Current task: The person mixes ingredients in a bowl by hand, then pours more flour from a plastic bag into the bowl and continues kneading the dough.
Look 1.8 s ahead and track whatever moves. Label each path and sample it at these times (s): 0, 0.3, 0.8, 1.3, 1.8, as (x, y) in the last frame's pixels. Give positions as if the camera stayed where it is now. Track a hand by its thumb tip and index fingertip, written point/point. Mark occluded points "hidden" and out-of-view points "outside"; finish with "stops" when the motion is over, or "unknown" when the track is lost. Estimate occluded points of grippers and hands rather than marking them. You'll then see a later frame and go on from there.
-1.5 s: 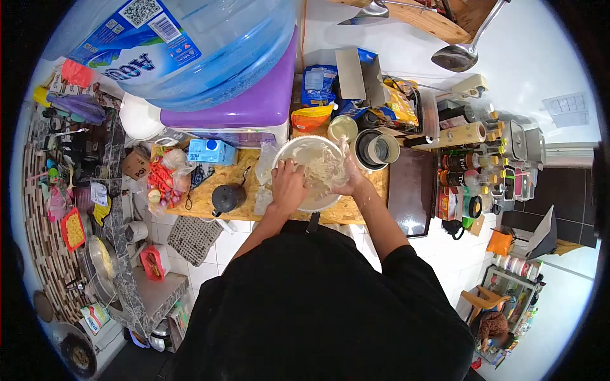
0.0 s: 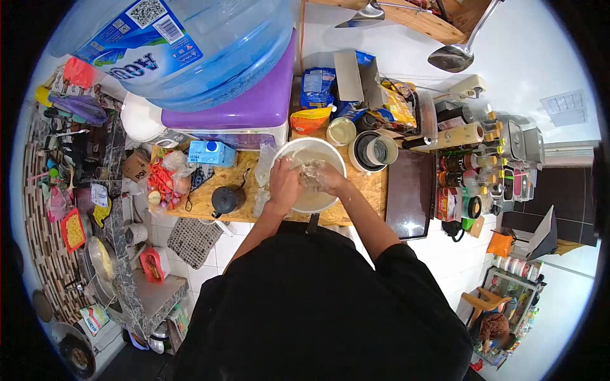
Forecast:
sticky pale dough: (311, 174) (309, 174) (311, 172) (319, 170) (323, 175)
left hand: (300, 179)/(299, 168) (299, 177)/(301, 165) (301, 175)/(302, 159) (299, 172)/(296, 159) (313, 184)/(314, 168)
right hand: (306, 167)/(301, 163) (306, 174)/(301, 168) (313, 161)/(305, 164) (339, 139)/(310, 153) (338, 140)/(305, 156)

